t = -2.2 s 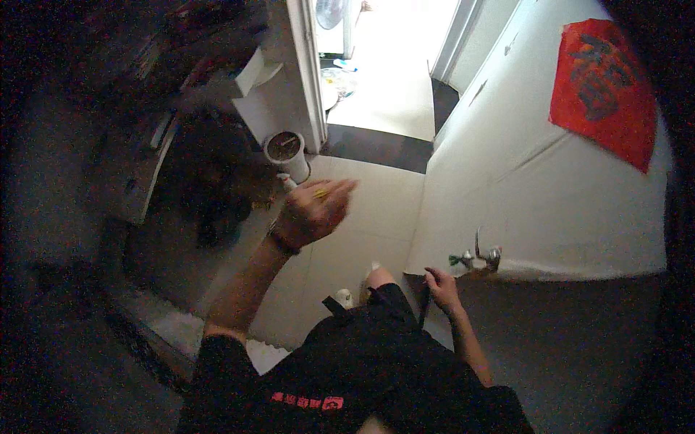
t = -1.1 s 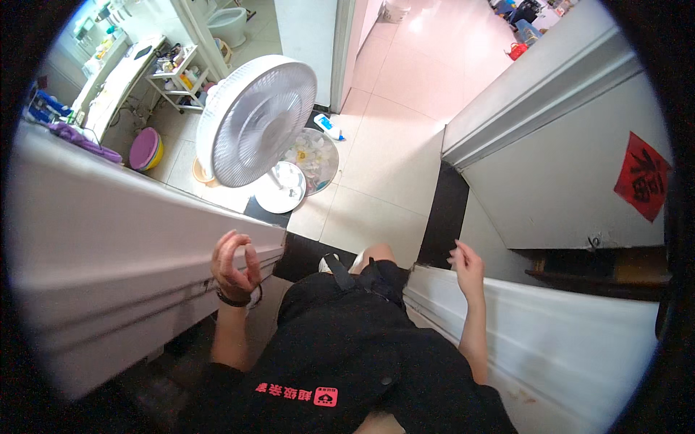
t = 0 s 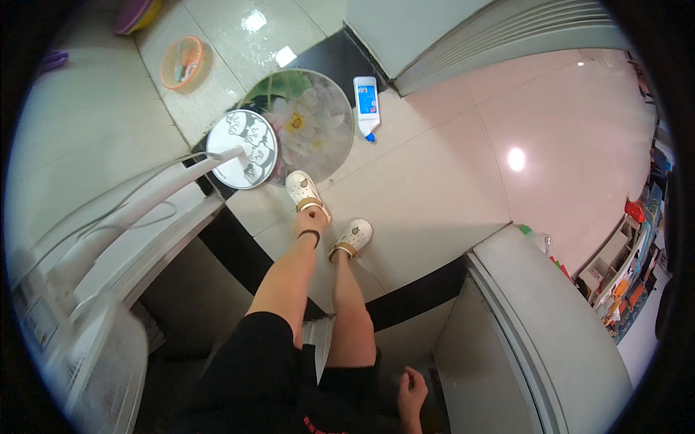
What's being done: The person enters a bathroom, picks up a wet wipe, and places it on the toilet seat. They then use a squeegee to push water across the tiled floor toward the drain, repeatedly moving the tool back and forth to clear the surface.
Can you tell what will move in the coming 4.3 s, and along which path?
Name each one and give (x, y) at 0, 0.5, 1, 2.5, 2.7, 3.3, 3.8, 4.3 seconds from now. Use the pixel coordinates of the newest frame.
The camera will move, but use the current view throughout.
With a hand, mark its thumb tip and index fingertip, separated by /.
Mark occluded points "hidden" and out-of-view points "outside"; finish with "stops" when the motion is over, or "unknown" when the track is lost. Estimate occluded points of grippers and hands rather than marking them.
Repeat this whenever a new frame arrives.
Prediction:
left hand: (317, 213)/(314, 216) (336, 184)/(328, 188) (334, 179)/(332, 183) (132, 99)/(136, 107) (130, 40)/(133, 49) unknown
right hand: (408, 375)/(409, 368) (417, 351)/(418, 346) (476, 342)/(477, 333) unknown

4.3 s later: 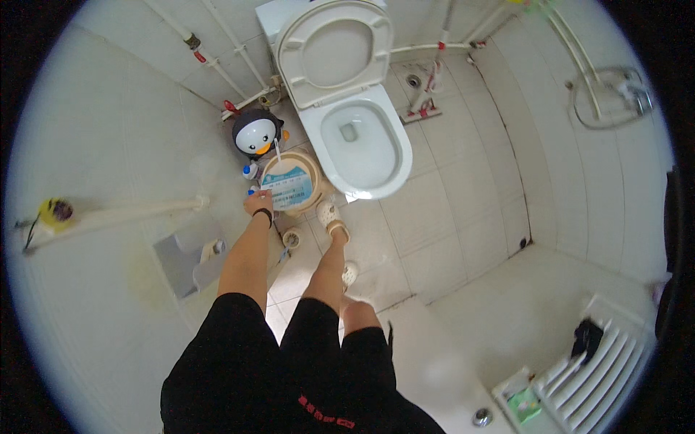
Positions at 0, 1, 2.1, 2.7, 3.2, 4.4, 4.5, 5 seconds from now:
left hand: (268, 193)/(265, 196) (245, 151)/(246, 152) (264, 179)/(255, 169) (356, 303)/(343, 304) (423, 327)/(414, 331) (431, 312)/(430, 315) (410, 319)/(410, 321) (332, 363)/(332, 365)
right hand: (423, 372)/(423, 368) (456, 274)/(452, 281) (439, 228)/(437, 231) (468, 69)/(458, 57) (466, 40)/(453, 29) (414, 193)/(414, 188) (389, 205)/(389, 201) (276, 315)/(276, 310)

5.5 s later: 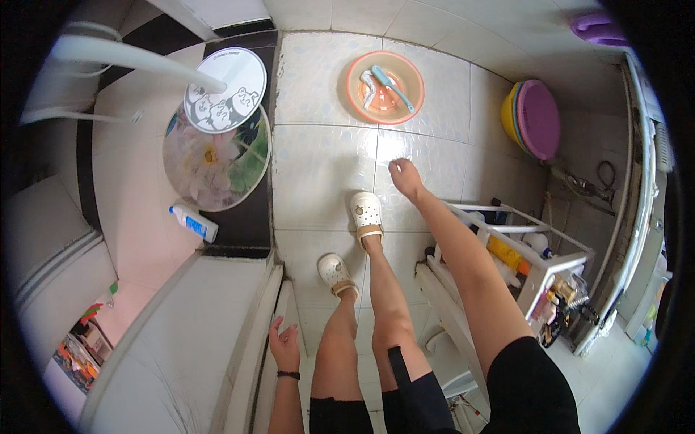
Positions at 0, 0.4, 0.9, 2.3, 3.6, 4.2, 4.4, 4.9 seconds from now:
white wet wipe: (368, 88) (368, 88) (367, 97) (424, 407) (479, 373) (476, 356) hidden hidden
left hand: (294, 330)/(283, 319) (294, 293)/(286, 288) (276, 293)/(271, 287) (432, 418)/(431, 409) (380, 420)/(376, 414) (396, 420)/(390, 414) stops
right hand: (391, 165)/(392, 163) (358, 109)/(364, 104) (376, 95)/(375, 93) (438, 399)/(422, 394) (479, 377)/(484, 372) (473, 360)/(482, 355) (442, 380)/(447, 374) (435, 398)/(433, 394)

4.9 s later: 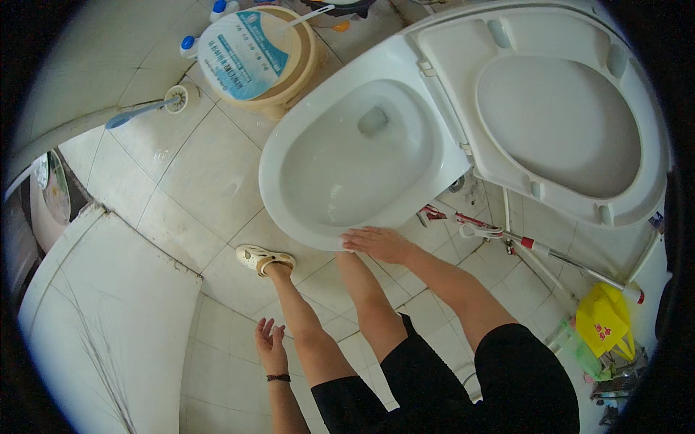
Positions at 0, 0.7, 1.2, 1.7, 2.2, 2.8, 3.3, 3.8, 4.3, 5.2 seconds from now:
red and white squeegee mop: (529, 243) (529, 243) (529, 243) (529, 243) (529, 243) (529, 243) (506, 262) (478, 309) (348, 363) (159, 224)
left hand: (276, 329)/(264, 318) (273, 323)/(263, 312) (263, 328)/(254, 317) (247, 323)/(240, 312) (239, 314)/(232, 302) (237, 350)/(226, 340) (285, 363)/(275, 356) (294, 368)/(288, 362) (325, 359)/(347, 360) (166, 216)/(172, 221)
right hand: (369, 249)/(348, 242) (443, 156)/(429, 134) (335, 238)/(338, 218) (469, 198)/(479, 181) unknown

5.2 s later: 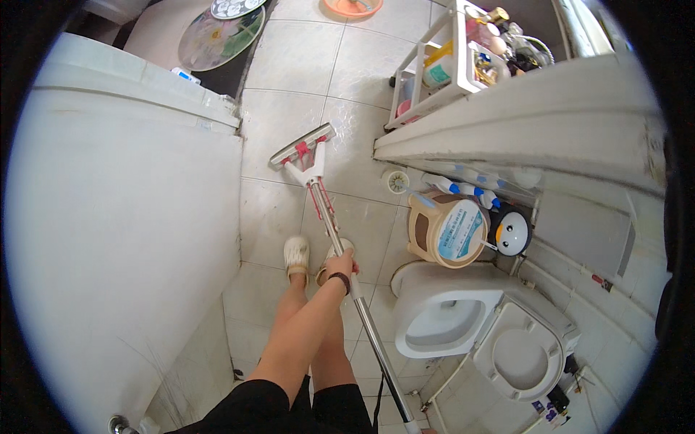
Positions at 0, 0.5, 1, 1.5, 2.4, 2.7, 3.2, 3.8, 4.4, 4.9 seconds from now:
red and white squeegee mop: (338, 250) (341, 247) (310, 60) (314, 18) (301, 226) (309, 126) (291, 120) (305, 254) (320, 33) (331, 187)
left hand: (350, 253)/(350, 261) (359, 247)/(354, 255) (322, 82)/(320, 91) (317, 29)/(310, 35) (317, 237)/(302, 234) (316, 139)/(300, 135) (299, 139)/(290, 137) (327, 292)/(318, 290) (333, 47)/(329, 55) (342, 212)/(332, 212)
right hand: outside (393, 423)/(403, 413) (334, 216)/(339, 213) (288, 106)/(294, 108) outside/(381, 425) (330, 321)/(339, 317) (321, 315)/(332, 302) outside (312, 158)/(323, 162) (327, 421)/(343, 410)

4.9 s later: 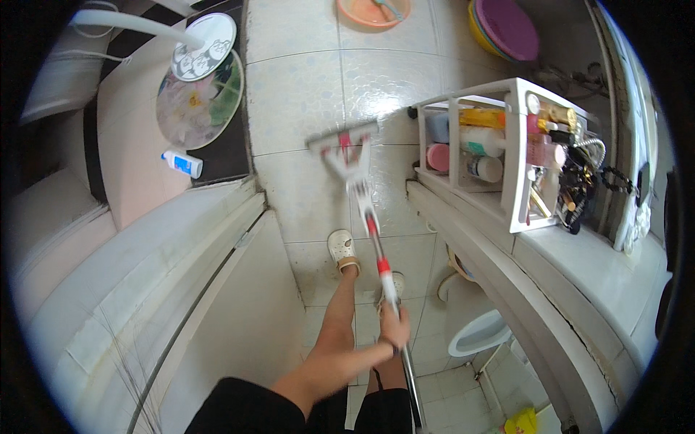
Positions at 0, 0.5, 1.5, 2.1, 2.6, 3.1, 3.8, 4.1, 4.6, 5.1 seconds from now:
red and white squeegee mop: (383, 266) (406, 217) (406, 333) (383, 323) (330, 285) (383, 362) (388, 354) (375, 328) (392, 390) (402, 343)
left hand: (402, 306)/(393, 304) (418, 263)/(404, 256) (415, 340)/(403, 334) (400, 332)/(387, 324) (344, 274)/(329, 267) (395, 366)/(386, 363) (402, 366)/(392, 359) (374, 309)/(366, 306) (397, 404)/(390, 399) (393, 328)/(386, 325)
right hand: outside/(419, 430) (412, 413)/(416, 408) outside (413, 431)/(417, 425) (372, 402)/(377, 393) outside/(427, 433) outside/(412, 429) (386, 409)/(390, 403) outside (402, 414)/(406, 407)

